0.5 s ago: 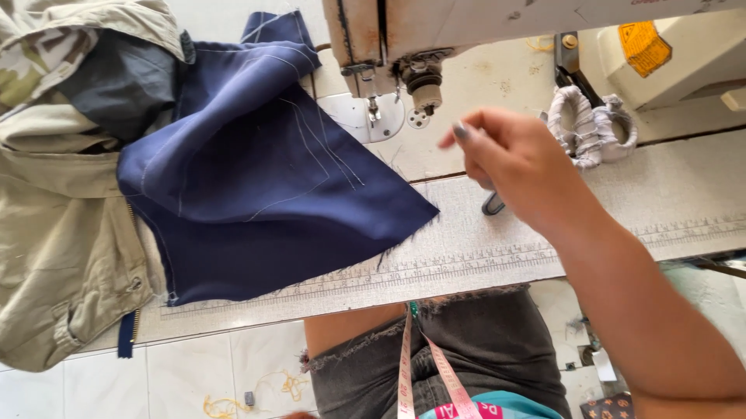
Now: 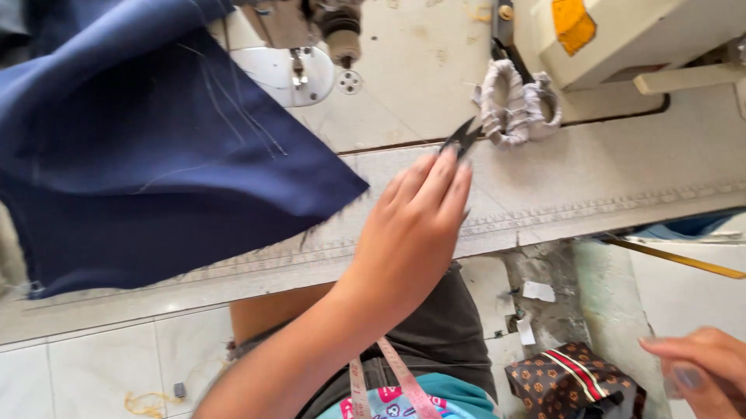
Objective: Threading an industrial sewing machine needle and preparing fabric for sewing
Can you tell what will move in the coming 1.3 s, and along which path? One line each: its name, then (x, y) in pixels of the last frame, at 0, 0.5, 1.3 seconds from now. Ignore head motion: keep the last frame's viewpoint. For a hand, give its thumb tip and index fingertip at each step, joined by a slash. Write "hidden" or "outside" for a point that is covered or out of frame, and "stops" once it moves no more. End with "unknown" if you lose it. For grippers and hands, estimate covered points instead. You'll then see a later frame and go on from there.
black thread snips: (456, 148) (439, 262) (465, 309)
left hand: (454, 206)/(464, 168) (436, 280)/(450, 259) (482, 314)/(488, 298)
right hand: (682, 362)/(644, 345) (724, 345)/(714, 343) (508, 348)/(507, 352)

